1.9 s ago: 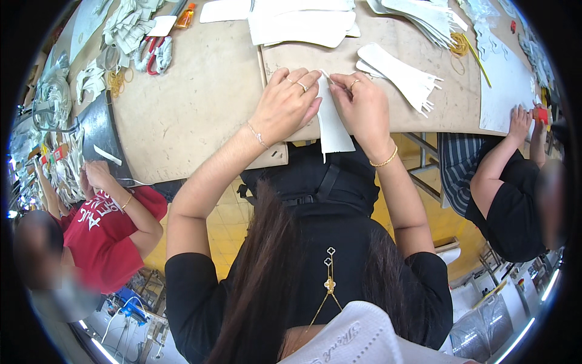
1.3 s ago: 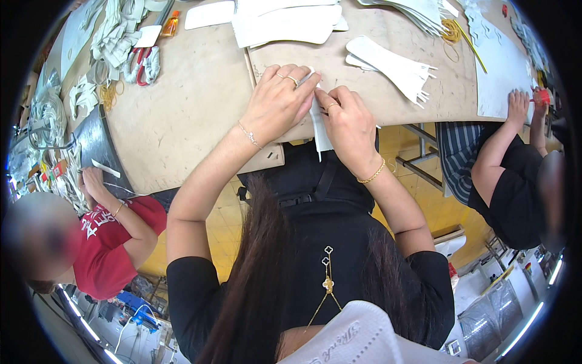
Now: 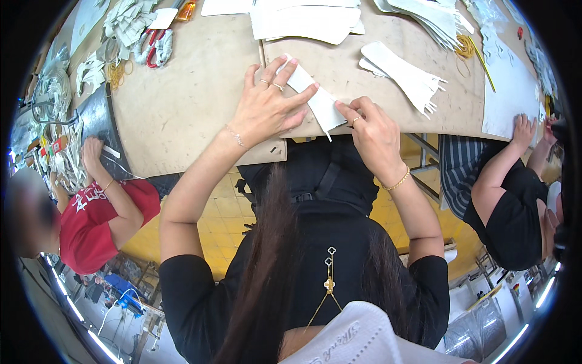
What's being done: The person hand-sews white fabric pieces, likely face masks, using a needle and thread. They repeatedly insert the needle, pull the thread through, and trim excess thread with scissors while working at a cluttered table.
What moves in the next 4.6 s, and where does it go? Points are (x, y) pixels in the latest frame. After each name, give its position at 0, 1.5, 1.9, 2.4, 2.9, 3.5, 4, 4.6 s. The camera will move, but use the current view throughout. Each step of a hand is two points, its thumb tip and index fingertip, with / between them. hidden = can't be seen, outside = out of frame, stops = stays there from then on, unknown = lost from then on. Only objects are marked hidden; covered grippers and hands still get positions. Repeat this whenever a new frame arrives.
white curved fabric piece: (316, 96) (311, 85) (310, 85) (305, 88) (299, 129) (359, 95) (400, 69) (400, 69)
white curved fabric piece: hidden hidden hidden hidden hidden hidden (302, 15) (333, 105)
small dark thread snips: hidden hidden hidden hidden (361, 144) (432, 140) (414, 128) (376, 87)
thin white tape strip: hidden (385, 170) (376, 150) (365, 127) (351, 128) (404, 169) (403, 172) (365, 111)
left hand: (300, 108)/(315, 87) (326, 124)/(337, 111) (325, 124)/(341, 103) (329, 112)/(340, 102) (330, 127)/(325, 125) (399, 96)/(393, 90) (292, 30)/(295, 15) (350, 115)/(355, 90)
right hand: (354, 120)/(339, 104) (372, 126)/(362, 111) (368, 132)/(358, 114) (371, 134)/(380, 117) (353, 143)/(361, 121) (418, 133)/(429, 119) (396, 124)/(404, 100) (360, 86)/(352, 58)

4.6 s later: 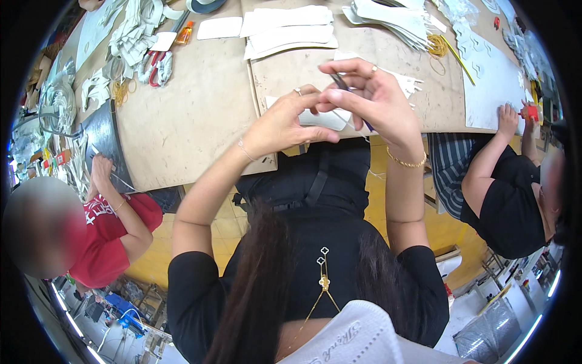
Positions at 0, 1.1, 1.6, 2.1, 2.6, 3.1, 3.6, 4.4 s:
white curved fabric piece: (314, 116) (300, 117) (300, 116) (297, 115) (301, 117) (305, 116) (307, 117) (311, 129)
small dark thread snips: (346, 92) (291, 91) (292, 89) (334, 109) (330, 106) (338, 107) (367, 110) (362, 113)
thin white tape strip: (341, 116) (272, 100) (274, 99) (301, 106) (308, 108) (317, 110) (347, 114) hidden
left hand: (329, 123)/(333, 101) (280, 128)/(284, 109) (284, 127)/(281, 111) (283, 125)/(281, 100) (286, 131)/(296, 106) (297, 131)/(307, 108) (294, 133)/(316, 110) (308, 142)/(329, 124)
right hand: (331, 92)/(324, 70) (275, 97)/(285, 97) (280, 97)/(291, 99) (314, 109)/(326, 119) (313, 109)/(329, 114) (323, 112)/(339, 114) (350, 113)/(365, 117) (350, 113)/(363, 111)

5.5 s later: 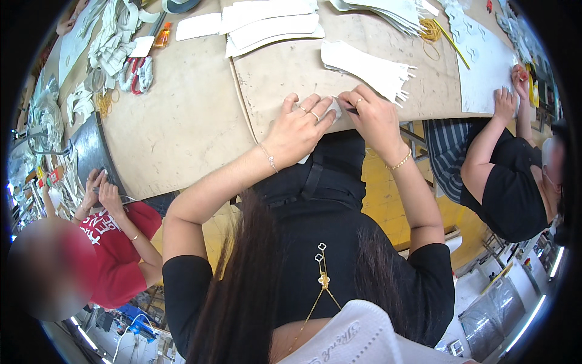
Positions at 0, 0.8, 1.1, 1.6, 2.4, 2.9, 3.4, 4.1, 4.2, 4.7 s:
white curved fabric piece: (317, 126) (315, 135) (317, 130) (320, 118) (313, 119) (309, 114) (284, 101) stops
small dark thread snips: (351, 110) (343, 137) (342, 138) (331, 90) (322, 121) (325, 127) (313, 116) (339, 133) stops
thin white tape strip: (336, 98) hidden hidden (314, 79) (305, 92) hidden hidden hidden hidden hidden
left hand: (319, 126)/(331, 112) (313, 118)/(325, 108) (306, 108)/(321, 94) (287, 107)/(294, 89) (286, 111)/(292, 93) (278, 102)/(285, 77) (267, 112)/(281, 85) (276, 118)/(296, 100) (279, 119)/(299, 101) (295, 111)/(301, 95)
right hand: (348, 107)/(343, 99) (347, 130)/(337, 112) (348, 131)/(336, 112) (334, 91)/(330, 75) (326, 119)/(312, 100) (333, 121)/(313, 101) (313, 114)/(297, 98) (344, 128)/(324, 112) (344, 127)/(326, 112) (338, 127)/(332, 109)

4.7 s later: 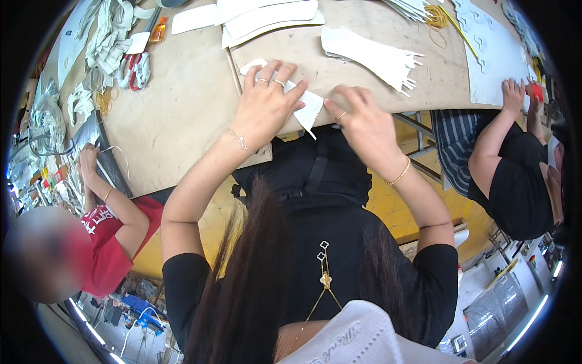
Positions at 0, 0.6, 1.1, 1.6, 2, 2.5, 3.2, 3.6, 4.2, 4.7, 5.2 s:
white curved fabric piece: (286, 89) (281, 125) (328, 93) (369, 55) stops
white curved fabric piece: hidden hidden hidden outside outside outside outside (310, 102) stops
small dark thread snips: (342, 126) (340, 128) (411, 115) (383, 85) (337, 78) (362, 99) hidden hidden (305, 73) stops
thin white tape strip: hidden (328, 118) (376, 85) (355, 102) (290, 73) (325, 105) (259, 45) (424, 128) (284, 82) stops
left hand: (297, 101)/(303, 84) (296, 119)/(288, 119) (344, 89)/(334, 86) (365, 111)/(369, 103) (319, 84)/(322, 95) (235, 10)/outside outside (285, 94)/(274, 77) (290, 109)/(292, 97) stops
right hand: (343, 117)/(335, 98) (336, 132)/(344, 114) (399, 112)/(407, 106) (374, 92)/(379, 67) (305, 86)/(303, 76) (325, 101)/(324, 97) (267, 47)/(271, 44) (472, 103)/(468, 102) (289, 82)/(298, 85) (294, 81)/(303, 87) (294, 81)/(304, 89)

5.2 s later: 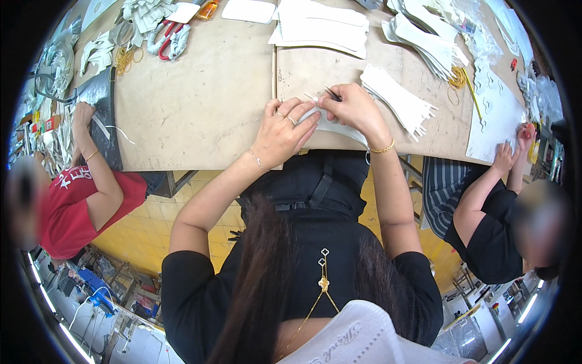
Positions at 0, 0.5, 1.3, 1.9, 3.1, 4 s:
white curved fabric piece: (332, 126) (330, 120) (340, 129) (337, 123) (309, 113) (312, 120)
small dark thread snips: (333, 95) (359, 115) (370, 129) (367, 123) (365, 121) (342, 159)
thin white tape strip: (313, 99) (328, 108) (345, 123) (349, 120) (345, 118) hidden
left hand: (310, 127)/(316, 116) (308, 129)/(317, 112) (318, 139)/(334, 117) (324, 141)/(346, 118) (313, 142)/(336, 117) (321, 135)/(340, 117)
right hand: (321, 101)/(327, 110) (340, 114)/(348, 122) (355, 123)/(367, 130) (353, 122)/(364, 128) (351, 120)/(362, 122) (348, 154)/(344, 134)

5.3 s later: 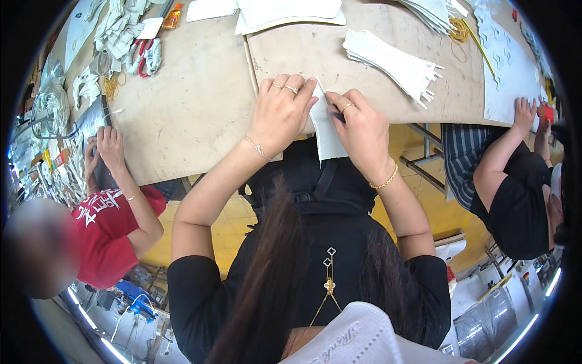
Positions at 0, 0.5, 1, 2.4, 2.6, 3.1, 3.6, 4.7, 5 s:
white curved fabric piece: (325, 123) (321, 124) (319, 117) (301, 93) (300, 93) (300, 94) (297, 93) (293, 91) (289, 90)
small dark thread snips: (337, 116) (331, 130) (327, 130) (332, 118) (339, 123) (358, 136) (395, 134) (425, 201) (423, 193)
thin white tape strip: (321, 86) (320, 90) hidden hidden hidden hidden (363, 131) (382, 156) (382, 154)
left hand: (313, 101)/(314, 81) (313, 99)/(313, 81) (296, 67)/(297, 60) (288, 103)/(305, 86) (305, 115)/(316, 91) (305, 123)/(326, 99) (301, 124)/(324, 101) (294, 118)/(317, 95) (289, 115)/(313, 92)
right hand: (334, 113)/(330, 96) (335, 124)/(328, 103) (333, 125)/(327, 102) (343, 116)/(320, 94) (348, 119)/(325, 98) (357, 128)/(345, 113) (377, 127)/(380, 122) (418, 191)/(421, 196) (419, 187)/(423, 189)

